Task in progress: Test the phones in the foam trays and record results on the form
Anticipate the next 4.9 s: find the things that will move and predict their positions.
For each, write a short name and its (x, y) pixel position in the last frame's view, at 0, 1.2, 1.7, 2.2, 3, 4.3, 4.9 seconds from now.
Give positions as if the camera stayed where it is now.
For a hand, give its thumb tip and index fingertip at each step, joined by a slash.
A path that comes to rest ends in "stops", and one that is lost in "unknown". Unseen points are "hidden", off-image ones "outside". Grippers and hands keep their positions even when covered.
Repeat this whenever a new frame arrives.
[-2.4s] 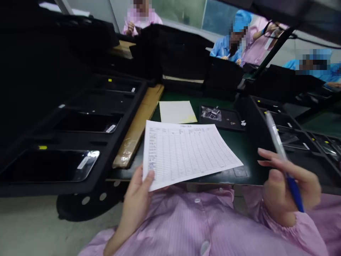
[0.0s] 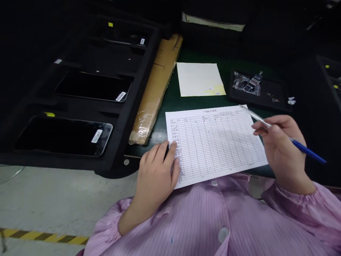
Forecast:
blue-capped ballpoint pen: (282, 135) (259, 123) (253, 125) (261, 120) (261, 121) (266, 125) (265, 123)
left hand: (176, 159)/(176, 144) (216, 149)/(214, 134) (216, 149)/(217, 135) (217, 149)/(216, 135) (217, 149)/(217, 136) (175, 163)/(174, 147) (208, 153)/(206, 137)
right hand: (272, 124)/(266, 124) (265, 108)/(243, 115) (235, 110)/(232, 122) (225, 119)/(237, 131) (228, 118)/(239, 130) (227, 118)/(235, 132) (228, 116)/(237, 130)

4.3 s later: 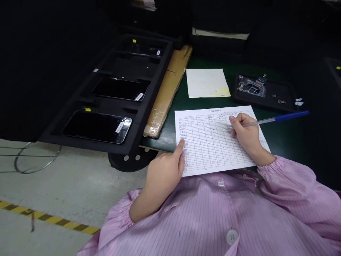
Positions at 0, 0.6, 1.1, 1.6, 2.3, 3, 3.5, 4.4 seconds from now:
printed paper form: (217, 139) (217, 139) (217, 139) (217, 139) (217, 139) (219, 141) (221, 111) (236, 73)
blue-capped ballpoint pen: (266, 122) (266, 120) (267, 121) (266, 121) (259, 121) (272, 118) (322, 124) (271, 97)
left hand: (181, 155)/(181, 142) (211, 148)/(210, 134) (190, 152)/(180, 140) (206, 152)/(203, 136) (221, 149)/(220, 136) (184, 144)/(165, 127) (186, 116)/(174, 97) (270, 83)/(266, 76)
right hand: (229, 115)/(238, 129) (231, 114)/(239, 127) (230, 116)/(237, 128) (230, 115)/(238, 127) (232, 119)/(240, 130) (245, 107)/(246, 121) (298, 98)/(283, 114) (281, 91)/(279, 84)

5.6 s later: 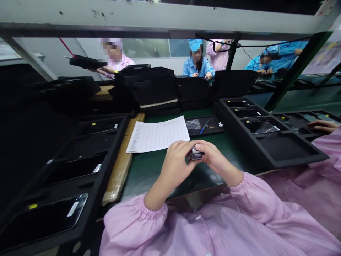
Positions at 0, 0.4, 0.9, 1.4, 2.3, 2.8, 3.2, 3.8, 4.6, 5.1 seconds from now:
printed paper form: (160, 134) (160, 134) (160, 134) (160, 134) (158, 136) (170, 176) (175, 171) stops
blue-capped ballpoint pen: (204, 127) (204, 127) (204, 127) (204, 127) (204, 127) (204, 128) (208, 123) (201, 164) (203, 170) (204, 170)
metal tally counter: (196, 154) (196, 156) (195, 157) (187, 153) (194, 123) stops
left hand: (196, 158)/(199, 144) (196, 159)/(199, 145) (193, 159)/(199, 148) (186, 159)/(185, 142) (157, 154)/(150, 143) (172, 199)/(184, 180) (191, 193)/(182, 176) (184, 201)/(188, 195) (186, 197)/(191, 190) (186, 196)/(191, 190)
right hand: (194, 146)/(190, 146) (195, 148)/(190, 147) (194, 147)/(189, 150) (183, 157)/(182, 142) (178, 131)/(182, 128) (209, 129)/(204, 129) (207, 125)/(206, 126) (190, 162)/(194, 165) (188, 173)/(198, 179) (188, 173)/(198, 179)

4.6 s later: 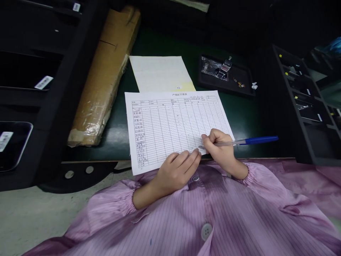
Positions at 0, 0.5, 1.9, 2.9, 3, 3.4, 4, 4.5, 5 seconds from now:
printed paper form: (177, 128) (177, 128) (178, 126) (180, 125) (177, 126) (130, 60) (160, 53) (164, 54) (164, 54)
blue-capped ballpoint pen: (238, 143) (239, 143) (238, 140) (252, 138) (264, 145) (294, 152) (284, 156) (272, 154) (294, 211)
metal tally counter: (225, 68) (225, 68) (225, 68) (225, 68) (225, 68) (225, 68) (225, 68) (247, 80) (241, 155)
left hand: (194, 162)/(200, 156) (194, 161)/(201, 156) (142, 152)/(130, 138) (158, 150)/(139, 131) (154, 151)/(134, 131) (73, 77)/(39, 53) (212, 57)/(207, 40) (245, 91)/(246, 77) (253, 177)/(243, 145)
right hand: (203, 136)/(215, 148) (202, 137)/(215, 148) (203, 137)/(215, 146) (219, 127)/(225, 140) (236, 125)/(237, 140) (269, 127)/(262, 141) (258, 129)/(248, 137) (270, 133)/(261, 117) (252, 155)/(252, 149)

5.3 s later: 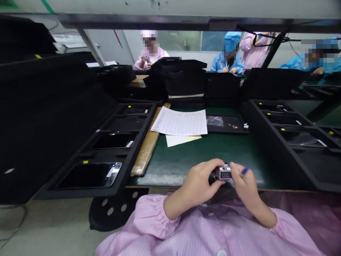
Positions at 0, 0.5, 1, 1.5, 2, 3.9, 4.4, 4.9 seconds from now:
blue-capped ballpoint pen: (244, 173) (240, 169) (214, 171) (214, 114) (210, 123) (184, 125) stops
metal tally counter: (224, 173) (221, 169) (215, 163) (217, 119) stops
black foam tray with three phones: (298, 138) (298, 138) (298, 138) (298, 138) (298, 138) hidden (190, 176) (218, 168)
left hand: (222, 181)/(224, 165) (222, 177)/(220, 162) (214, 170)/(214, 153) (204, 172)/(206, 161) (205, 171)/(207, 163) unknown
right hand: (229, 162)/(232, 179) (228, 164)/(232, 176) (216, 165)/(216, 153) (213, 115)/(218, 114) (214, 123)/(212, 123) unknown

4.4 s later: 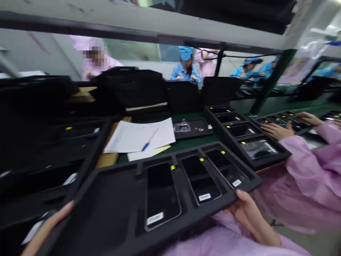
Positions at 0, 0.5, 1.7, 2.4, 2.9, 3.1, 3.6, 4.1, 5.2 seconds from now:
black foam tray with three phones: (163, 196) (189, 176) (169, 174) stops
right hand: (235, 191)/(226, 195) (220, 189)/(218, 209) (208, 158)/(219, 146) (183, 167)/(195, 151) (222, 175)/(220, 170) (214, 167)/(214, 160) (222, 157)/(218, 148) (227, 157)/(219, 149) (201, 164)/(194, 157)

